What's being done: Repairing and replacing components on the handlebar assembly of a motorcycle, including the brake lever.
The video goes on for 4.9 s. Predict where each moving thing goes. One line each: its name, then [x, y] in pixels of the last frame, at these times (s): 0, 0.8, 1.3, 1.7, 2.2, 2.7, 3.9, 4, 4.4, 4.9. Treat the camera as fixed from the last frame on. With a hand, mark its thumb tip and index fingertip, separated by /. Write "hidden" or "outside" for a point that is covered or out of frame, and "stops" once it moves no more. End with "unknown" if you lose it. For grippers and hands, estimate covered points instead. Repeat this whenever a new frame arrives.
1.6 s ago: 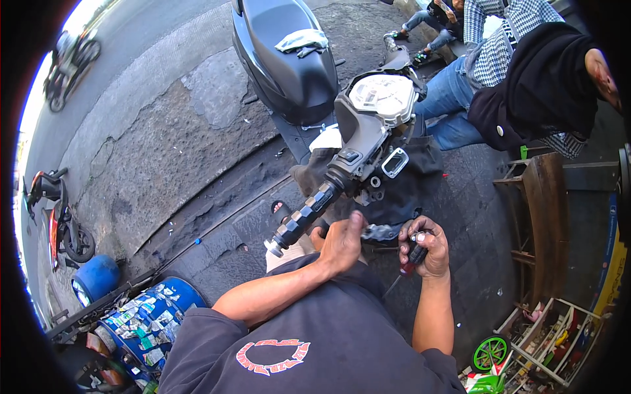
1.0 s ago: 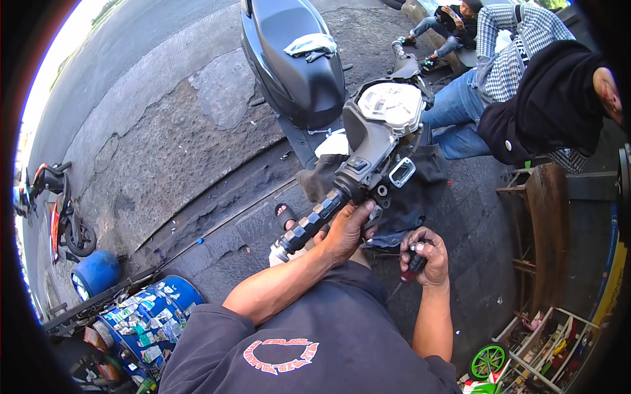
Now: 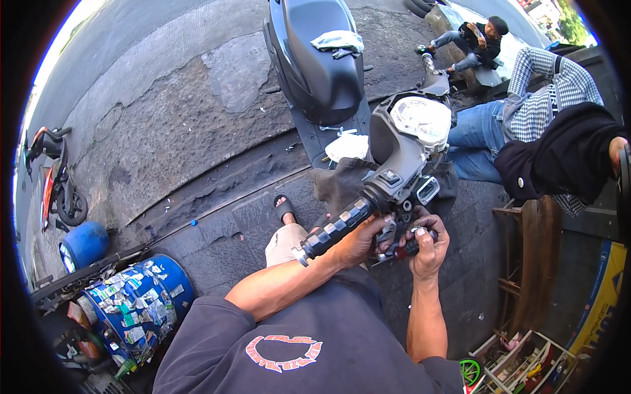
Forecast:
silver brake lever: [385, 234] [378, 240] [374, 242] [371, 242] [369, 247] [372, 246] [378, 245] [377, 245] [377, 257] [382, 258]
red and black screwdriver: [400, 251] [403, 258] [403, 258] [403, 257] [403, 261] [405, 262] [410, 265] [409, 264] [420, 270] [423, 268]
small silver pivot bolt: [415, 230] [411, 235] [405, 240] [407, 242] [410, 240] [409, 238] [416, 237] [417, 235] [427, 239] [404, 256]
left hand: [391, 215]/[399, 215] [387, 220]/[396, 220] [383, 219]/[390, 225] [381, 215]/[390, 226] [381, 215]/[392, 231] [381, 215]/[398, 228] [383, 213]/[405, 226] [383, 213]/[403, 230] [376, 234]/[393, 252] [390, 246]/[406, 250]
right hand: [421, 229]/[416, 224] [418, 234]/[413, 231] [414, 237]/[411, 237] [413, 240]/[413, 238] [416, 239]/[413, 238] [416, 237]/[412, 233] [423, 235]/[418, 232] [423, 233]/[418, 230] [433, 238]/[429, 235] [411, 259]/[411, 255]

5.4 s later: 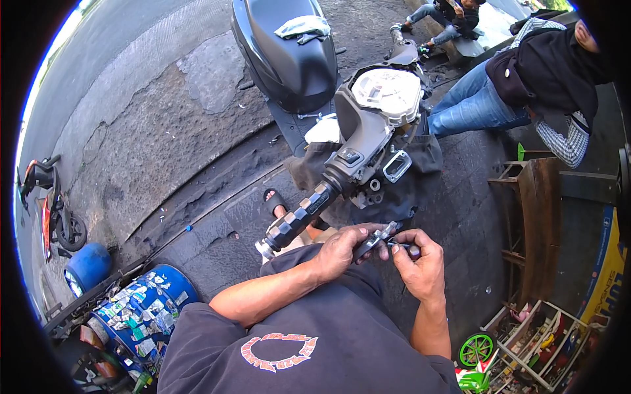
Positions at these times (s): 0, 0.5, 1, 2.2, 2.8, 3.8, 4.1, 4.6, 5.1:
silver brake lever: [371, 242] [374, 238] [362, 241] [355, 230] [357, 225] [358, 224] [357, 220] [361, 217] [352, 228]
red and black screwdriver: [412, 254] [413, 250] [410, 246] [399, 263] [398, 263] [394, 259] [392, 261] [393, 257] [398, 242]
small silver pivot bolt: [392, 244] [394, 241] [384, 235] [382, 230] stops
left hand: [365, 230]/[390, 230] [372, 230]/[387, 235] [370, 232]/[383, 231] [358, 203]/[379, 224] [373, 225]/[370, 232] [369, 228]/[368, 234] [368, 219]/[368, 233] [368, 216]/[371, 231] [356, 201]/[371, 224]
right hand: [396, 247]/[400, 241] [396, 244]/[397, 237] [393, 240]/[392, 229] [389, 228]/[384, 207] [386, 232]/[383, 208] [389, 231]/[388, 204] stops

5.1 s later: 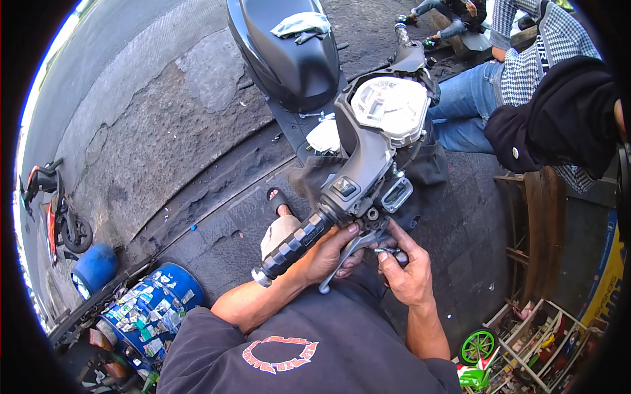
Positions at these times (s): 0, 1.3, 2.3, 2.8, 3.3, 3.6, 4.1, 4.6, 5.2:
silver brake lever: [351, 248] hidden [327, 231] [327, 240] [346, 245] [344, 241] [348, 240] [354, 239] [347, 239]
red and black screwdriver: [396, 264] [378, 237] [381, 235] [381, 234] [383, 248] [376, 264] stops
small silver pivot bolt: [381, 250] [350, 228] [350, 227] [350, 228] [358, 233] hidden hidden hidden hidden
left hand: [355, 222]/[370, 244] [346, 230]/[338, 228] [345, 229]/[331, 217] [342, 248]/[337, 242] [350, 249]/[351, 249] [350, 248]/[346, 240] [351, 245]/[348, 242] [355, 240]/[348, 253] [361, 243]/[353, 243]
right hand: [383, 254]/[387, 221] [361, 230]/[373, 202] [365, 229]/[371, 201] [365, 231]/[372, 202] [368, 238]/[360, 230] [373, 231]/[363, 227] [376, 229]/[366, 229] stops

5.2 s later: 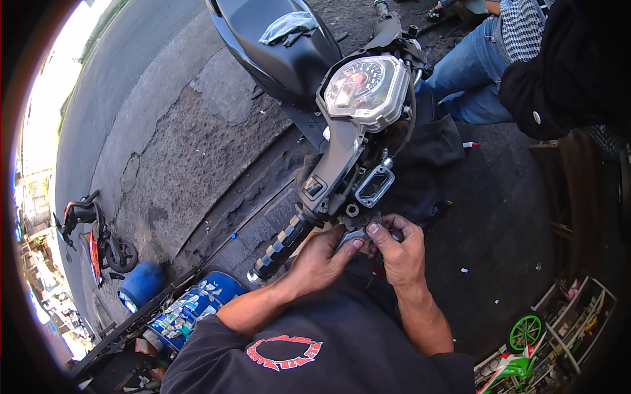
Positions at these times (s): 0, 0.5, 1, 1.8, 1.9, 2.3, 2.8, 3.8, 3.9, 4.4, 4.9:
silver brake lever: [350, 236] [349, 234] [343, 239] [345, 235] [347, 234] [356, 232] [360, 231] [362, 231] [361, 231] [363, 233] [362, 237]
red and black screwdriver: [381, 264] [395, 243] [394, 239] [399, 244] [394, 247] [383, 244] [388, 249] [423, 262] [420, 298] [426, 271] [424, 273]
small silver pivot bolt: hidden hidden hidden [377, 232] [376, 229] [378, 229] [382, 229] [392, 221] [392, 221] [388, 223] [400, 225]
left hand: [361, 240]/[359, 239] [355, 236]/[358, 244] [345, 249]/[349, 256] [344, 244]/[346, 249] [346, 244]/[348, 248] [353, 241]/[358, 242] [359, 241]/[360, 244] [359, 239]/[362, 240] [360, 240]/[361, 245] [360, 242]/[359, 247] [360, 242]/[371, 237]
right hand: [373, 223]/[371, 228] [370, 238]/[374, 236] [366, 236]/[369, 236] [380, 238]/[384, 225] [376, 234]/[381, 220] [377, 231]/[373, 212] [380, 238]/[373, 220] [410, 243]/[416, 225] [488, 316]/[505, 279] [524, 328]/[534, 295] [448, 326]/[442, 299]

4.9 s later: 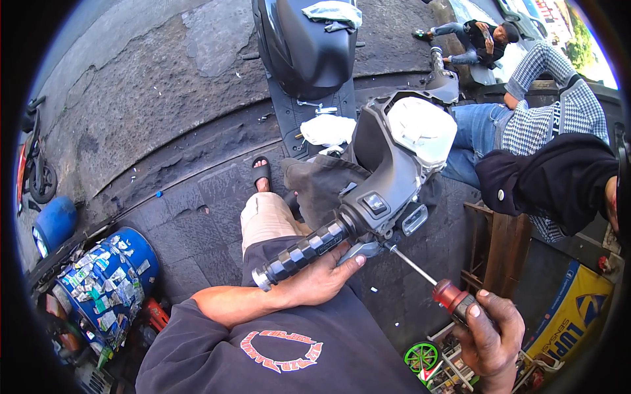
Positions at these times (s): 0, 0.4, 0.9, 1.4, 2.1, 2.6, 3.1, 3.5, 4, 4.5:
silver brake lever: [360, 251] [358, 249] [349, 261] stops
left hand: [364, 257]/[362, 252] [365, 248]/[367, 239] [356, 238]/[382, 256] [351, 238]/[382, 254] [361, 232]/[382, 255] [359, 238]/[381, 256] stops
right hand: [456, 330]/[470, 310] [463, 323]/[491, 282] [465, 324]/[478, 294] [463, 322]/[475, 290] [464, 324]/[490, 289] [455, 329]/[471, 293] [462, 320]/[491, 283] [451, 332]/[477, 294] [460, 332]/[484, 292] [462, 322]/[457, 290]

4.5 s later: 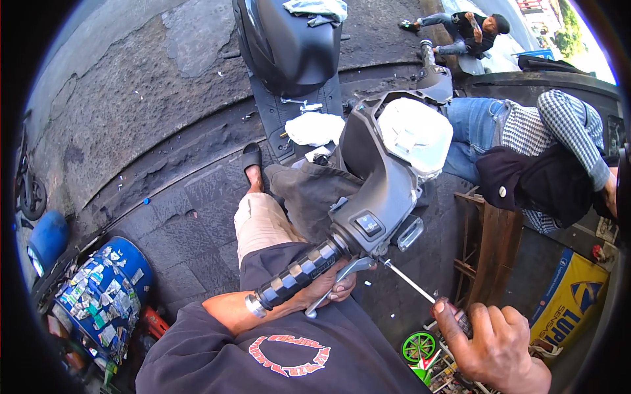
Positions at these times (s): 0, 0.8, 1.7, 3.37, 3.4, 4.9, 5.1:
silver brake lever: [345, 272] [349, 274] [353, 270] [347, 271] [347, 272] [328, 258] [334, 264]
red and black screwdriver: [444, 309] [443, 314] [444, 311] [444, 310] [443, 311] [300, 331] [296, 331]
left hand: [348, 250]/[374, 266] [353, 253]/[376, 265] [357, 249]/[377, 266] [352, 252]/[373, 263] [351, 250]/[372, 261] [320, 259]/[318, 263] [328, 260]/[326, 266]
right hand: [457, 334]/[453, 307] [461, 346]/[470, 322] [460, 346]/[494, 301] [459, 348]/[479, 313] [461, 345]/[480, 309] [303, 337]/[304, 336] [299, 336]/[299, 335]

